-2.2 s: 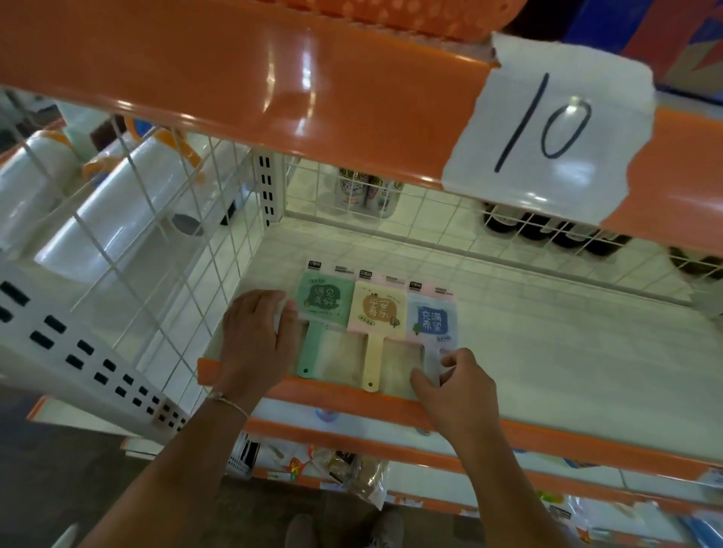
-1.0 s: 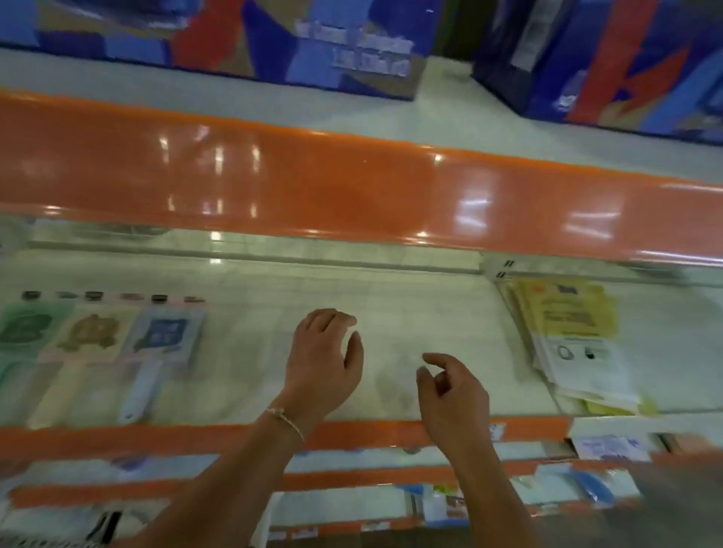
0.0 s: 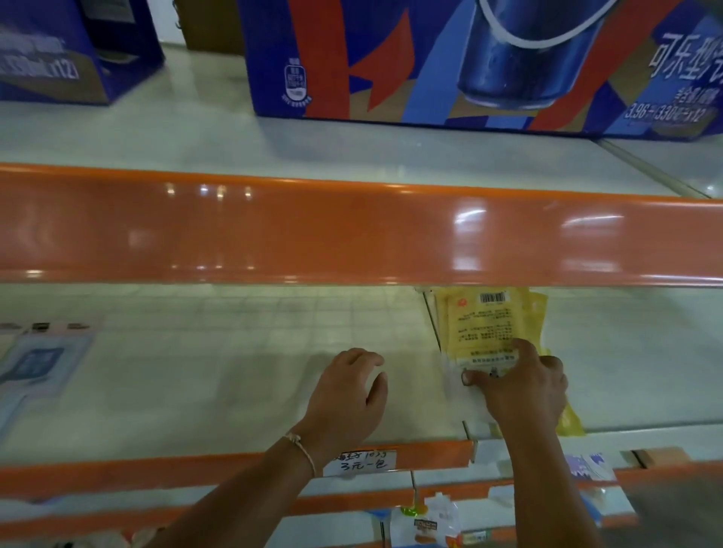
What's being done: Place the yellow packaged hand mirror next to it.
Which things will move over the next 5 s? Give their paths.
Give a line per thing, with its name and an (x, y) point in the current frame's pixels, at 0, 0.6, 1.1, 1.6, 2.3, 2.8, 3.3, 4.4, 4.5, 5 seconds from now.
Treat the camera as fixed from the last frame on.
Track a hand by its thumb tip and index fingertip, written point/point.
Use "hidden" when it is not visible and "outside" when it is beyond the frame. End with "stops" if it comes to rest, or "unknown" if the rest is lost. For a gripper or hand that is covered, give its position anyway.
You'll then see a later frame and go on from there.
green hand mirror in yellow packet: (488, 353) (359, 366) (132, 387) outside outside (23, 413) (90, 392) stops
left hand: (383, 370)/(383, 356) (321, 385)/(324, 330) (133, 412)/(156, 339) (15, 456)/(46, 370) outside (35, 377)/(59, 372) (14, 404)/(33, 387) (1, 408)/(27, 387) stops
right hand: (467, 372)/(514, 344) (391, 353)/(399, 327) (190, 371)/(194, 350) (64, 430)/(65, 400) (11, 391)/(81, 395) (88, 395)/(97, 387) (123, 378)/(130, 376) (90, 405)/(139, 359) (94, 401)/(138, 359) (88, 392)/(136, 359)

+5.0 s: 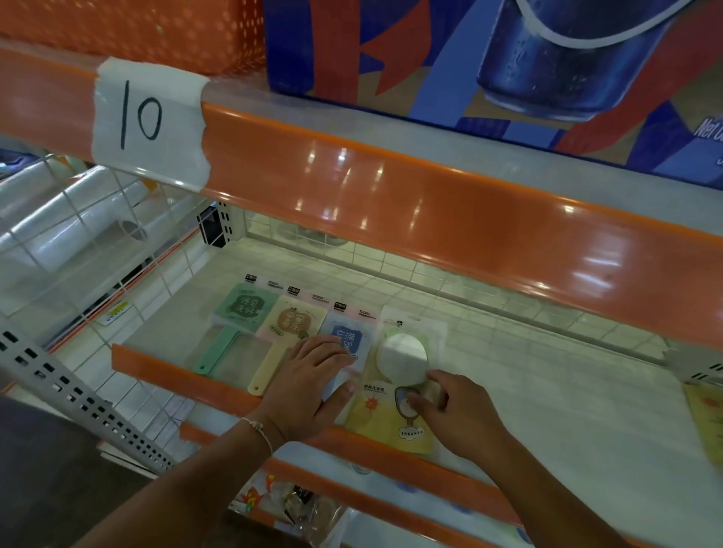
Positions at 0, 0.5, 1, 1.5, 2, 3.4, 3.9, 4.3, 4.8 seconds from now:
green hand mirror in yellow packet: (708, 427) (708, 427) outside outside outside (428, 377) (422, 401) (420, 393) (408, 380)
left hand: (351, 379)/(352, 362) (405, 361)/(403, 353) (666, 392)/(652, 370) outside (663, 437)/(686, 394) (411, 363)/(376, 378) (386, 355)/(369, 382) (335, 369)/(342, 362) (343, 387)/(347, 375)
right hand: (407, 387)/(423, 364) (511, 409)/(512, 397) outside outside outside (455, 375)/(458, 402) (438, 390)/(437, 383) (433, 383)/(432, 377) (422, 364)/(434, 378)

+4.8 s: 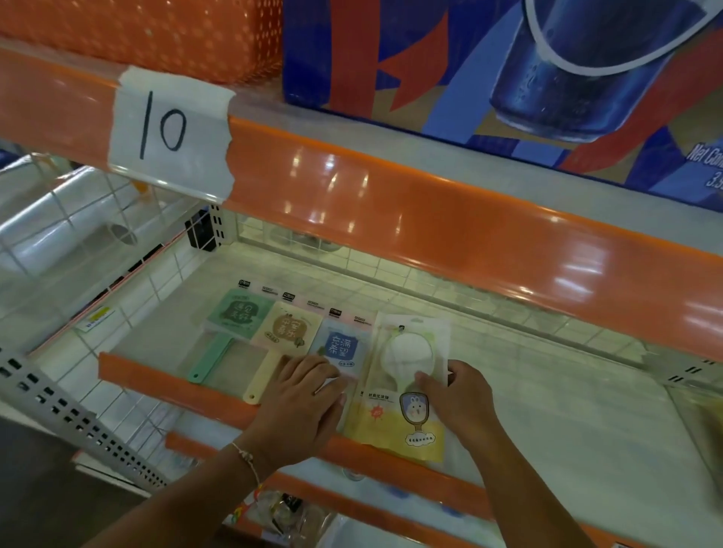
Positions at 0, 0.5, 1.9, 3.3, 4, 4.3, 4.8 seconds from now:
green hand mirror in yellow packet: outside outside outside (669, 455) (470, 375) (442, 355) (421, 418)
left hand: (341, 395)/(344, 382) (341, 393)/(346, 380) (574, 399)/(567, 390) (698, 473)/(701, 431) (472, 398)/(493, 354) (456, 359)/(420, 366) (418, 352)/(414, 369)
right hand: (417, 370)/(430, 384) (408, 372)/(424, 386) (651, 437)/(661, 424) outside (599, 405)/(576, 388) (529, 383)/(521, 360) (458, 388)/(447, 391)

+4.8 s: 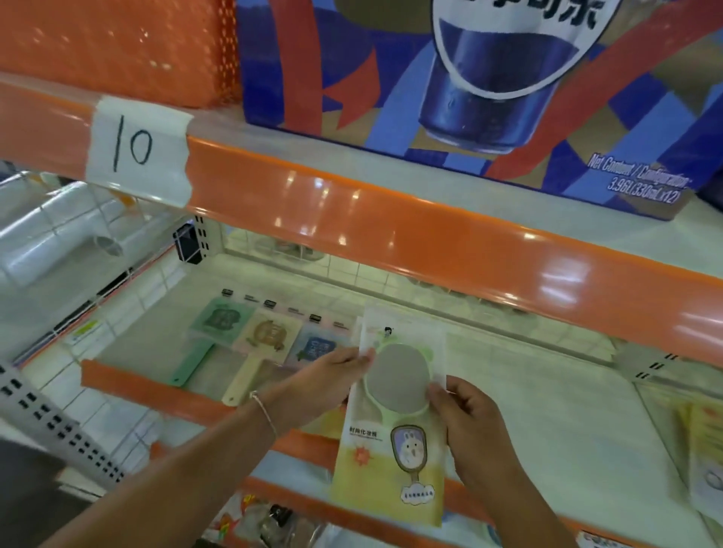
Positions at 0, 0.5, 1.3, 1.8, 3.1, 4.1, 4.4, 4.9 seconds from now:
green hand mirror in yellow packet: (395, 416) (401, 398) (377, 386) stops
pink hand mirror in yellow packet: (707, 458) (707, 458) (707, 458) (707, 458) (707, 458) (691, 466) (699, 467) (586, 434)
left hand: (386, 349)/(385, 367) (340, 336)/(347, 323) (330, 390)/(320, 393) (332, 393)/(327, 389) (373, 345)/(368, 351) (699, 459)/(663, 444) (687, 450)/(663, 442) (566, 418)/(627, 385)
right hand: (425, 383)/(415, 386) (421, 385)/(425, 371) (396, 371)/(406, 372) (394, 376)/(401, 385) (503, 399)/(506, 388) (714, 484)/outside outside (664, 449)/(662, 407)

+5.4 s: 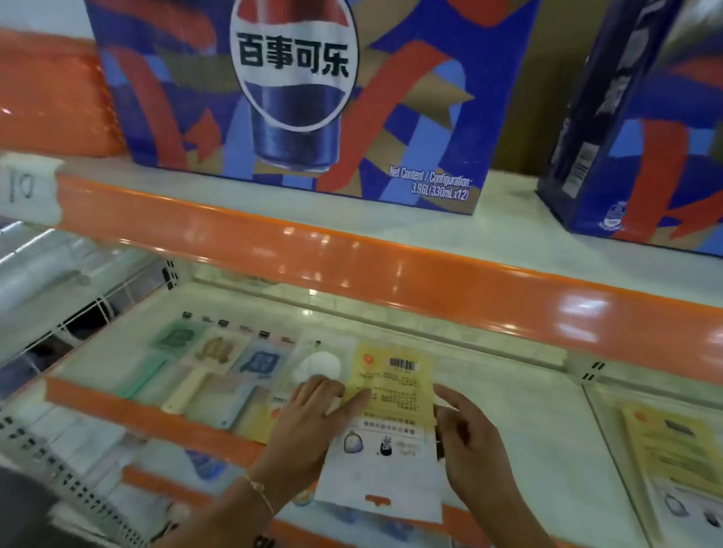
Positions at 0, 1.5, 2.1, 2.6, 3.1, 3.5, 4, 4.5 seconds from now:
pink hand mirror in yellow packet: (384, 429) (365, 436) (393, 418) (381, 418) (379, 419) (380, 416) (366, 410) (366, 410)
left hand: (352, 409)/(364, 386) (323, 391)/(310, 425) (314, 419)/(315, 409) (321, 425)/(320, 419) (323, 421)/(323, 415) (345, 422)/(344, 416) (431, 423)/(426, 412) (657, 475)/(622, 442)
right hand: (441, 413)/(428, 388) (386, 428)/(375, 437) (407, 400)/(405, 414) (395, 403)/(412, 396) (395, 407)/(412, 399) (369, 426)/(392, 411) (455, 429)/(470, 415) (677, 494)/(715, 488)

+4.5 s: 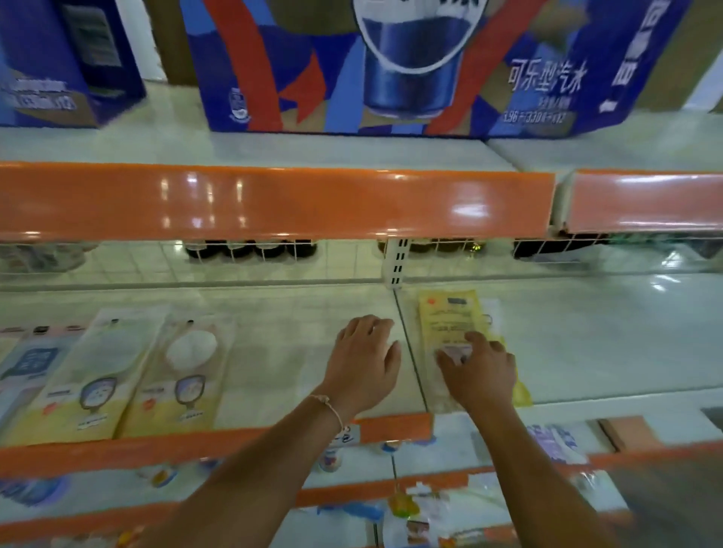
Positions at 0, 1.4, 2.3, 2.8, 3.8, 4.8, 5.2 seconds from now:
pink hand mirror in yellow packet: (455, 345) (239, 369) (136, 351) (152, 406) (206, 364) (187, 371) (178, 371)
left hand: (397, 341)/(389, 324) (198, 404)/(197, 338) (55, 342)/(47, 376) (97, 378)/(114, 397) (113, 405)/(117, 393) (122, 412)/(121, 391) (125, 411)/(125, 390)
right hand: (437, 351)/(467, 338) (215, 407)/(238, 354) (132, 357)/(121, 369) (150, 380)/(146, 383) (208, 349)/(211, 353) (193, 362)/(216, 369) (180, 366)/(220, 340)

